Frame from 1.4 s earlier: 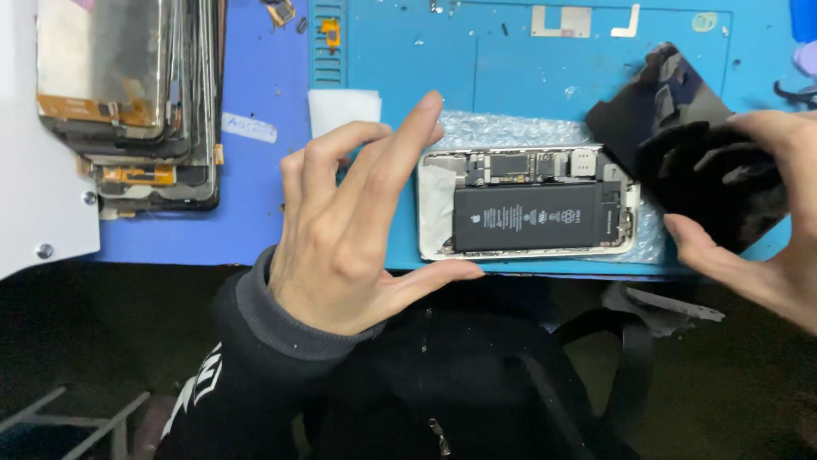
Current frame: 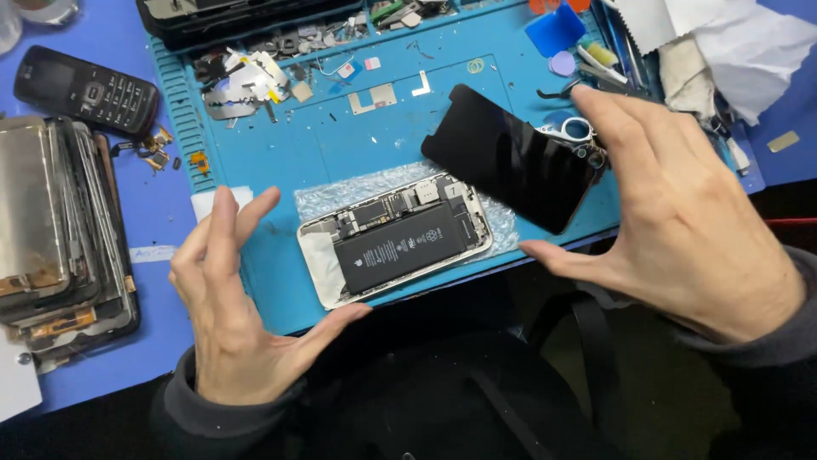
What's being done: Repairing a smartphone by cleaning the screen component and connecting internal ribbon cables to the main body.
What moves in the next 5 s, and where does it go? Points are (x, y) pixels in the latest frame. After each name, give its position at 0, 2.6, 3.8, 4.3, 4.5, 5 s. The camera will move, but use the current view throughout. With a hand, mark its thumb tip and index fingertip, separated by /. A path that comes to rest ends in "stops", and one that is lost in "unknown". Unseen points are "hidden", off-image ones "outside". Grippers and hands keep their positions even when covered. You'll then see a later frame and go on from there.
black phone screen panel: (513, 158) outside hidden hidden hidden hidden
left hand: (366, 306)/(223, 196) (313, 281)/(253, 224) (316, 275)/(259, 218) (326, 266)/(270, 218) (335, 276)/(276, 219) (353, 282)/(284, 212)
right hand: (539, 247)/(586, 85) outside unknown

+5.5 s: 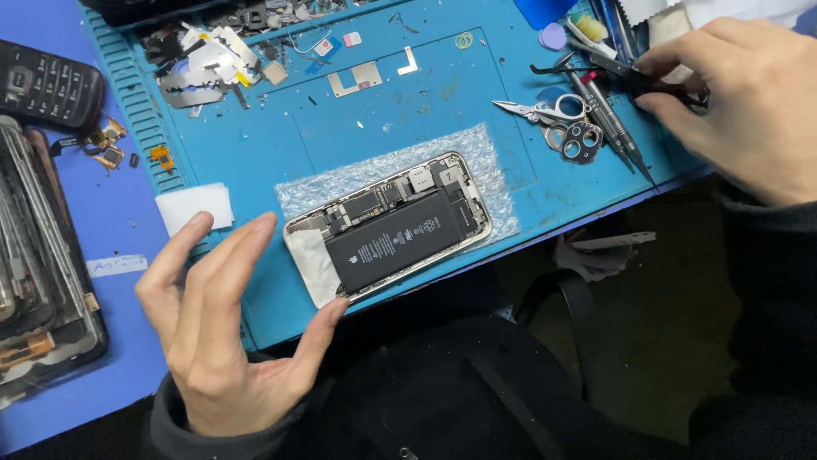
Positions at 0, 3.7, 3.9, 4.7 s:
thin black adhesive strip: (594, 72) hidden (680, 255) (729, 259)
left hand: (330, 292)/(260, 224) (292, 275)/(253, 242) (292, 278)/(252, 246) (272, 287)/(224, 237)

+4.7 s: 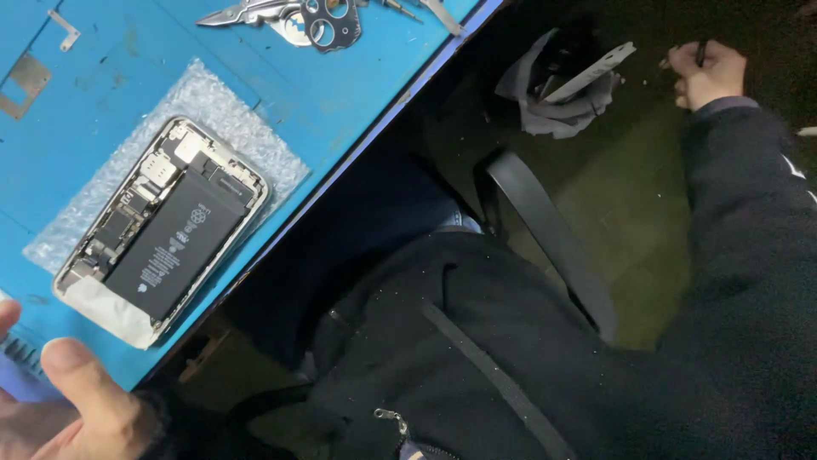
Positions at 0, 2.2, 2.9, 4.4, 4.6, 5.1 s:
opened white iPhone body: (161, 233) (159, 241) (150, 248) (161, 242) (161, 242) (155, 246)
black curved tweezers: hidden (322, 138) (196, 263) (201, 210) (198, 218) (192, 226)
white paper strip: (108, 312) (108, 312) (108, 312) (108, 312) (108, 312) (123, 324)
left hand: (88, 355)/(28, 330) (186, 330)/outside (186, 337)/outside (195, 329)/(15, 294) (197, 327)/(13, 296) (199, 329)/(5, 302)
right hand: (672, 55)/(674, 56) (275, 109)/(276, 91) (200, 248)/(137, 250) (210, 228)/(202, 215) (205, 234)/(195, 220) (191, 239)/(193, 237)

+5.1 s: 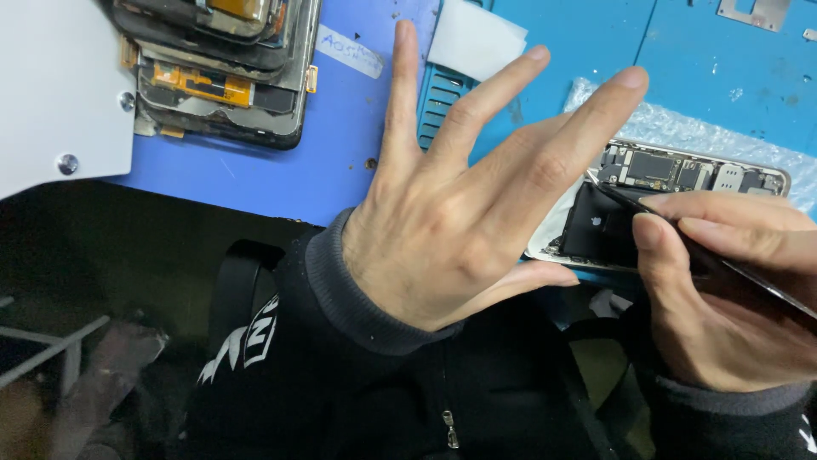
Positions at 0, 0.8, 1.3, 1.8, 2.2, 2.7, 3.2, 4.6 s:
opened white iPhone body: (657, 211) (662, 216) (662, 215) (664, 215) (682, 210) stops
black curved tweezers: (712, 254) (708, 324) (687, 379) (650, 411) (815, 302) outside (783, 324) hidden
white paper strip: (553, 221) (560, 211) (549, 253) (544, 306) (687, 273) outside (723, 390) hidden
left hand: (565, 299)/(619, 113) (565, 293)/(591, 97) (591, 284)/(579, 91) (578, 280)/(584, 94) (577, 340)/(628, 121) (733, 383)/outside (721, 394)/(777, 409) (604, 401)/(640, 385)
right hand: (658, 233)/(682, 248) (632, 270)/(662, 281) (616, 333)/(654, 323) (610, 404)/(666, 391) (797, 355)/(804, 332) (816, 295)/outside (754, 315)/(775, 318) (587, 375)/(586, 330)

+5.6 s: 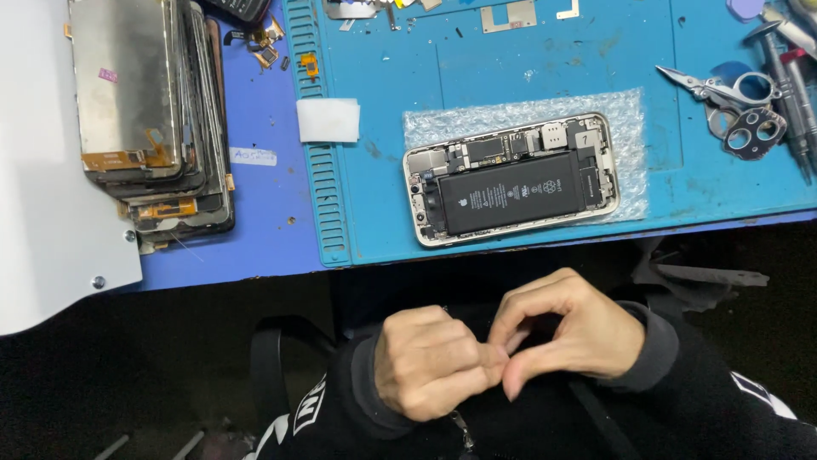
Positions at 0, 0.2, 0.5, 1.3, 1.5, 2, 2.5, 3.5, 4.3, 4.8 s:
opened white iPhone body: (511, 179) (511, 179) (511, 179) (511, 179) (511, 179) (511, 179) (511, 179) (511, 179) (482, 191) (468, 192)
left hand: (497, 377)/(502, 363) (484, 340)/(470, 335) (480, 346)/(453, 337) (498, 348)/(449, 344) (503, 347)/(451, 346) (518, 358)/(480, 353) (541, 350)/(523, 346) (479, 355)/(499, 347) (427, 336)/(435, 326) (438, 243)/(370, 133)
right hand: (505, 387)/(499, 355) (491, 346)/(484, 320) (478, 352)/(497, 338) (619, 306)/(630, 296) (744, 288)/(744, 292) (724, 326)/(733, 347) (790, 327)/(787, 340) (647, 313)/(649, 252) (517, 233)/(477, 140) (514, 241)/(490, 128)

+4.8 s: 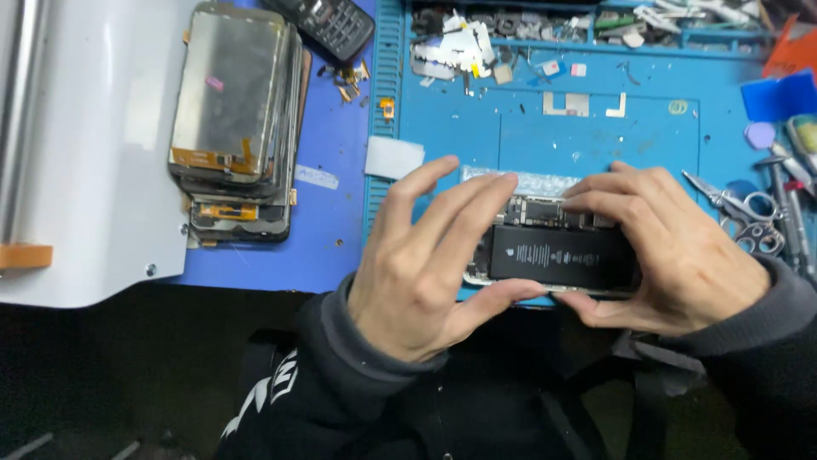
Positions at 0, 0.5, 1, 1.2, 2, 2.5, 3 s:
opened white iPhone body: (555, 247) (566, 242) (562, 237) (567, 232) (563, 213) stops
left hand: (534, 286)/(505, 181) (550, 296)/(511, 163) (539, 281)/(516, 183) (525, 261)/(520, 201) (516, 237)/(514, 202) stops
right hand: (568, 298)/(577, 197) (578, 297)/(588, 198) (629, 271)/(632, 165) (679, 120)/outside outside outside unknown

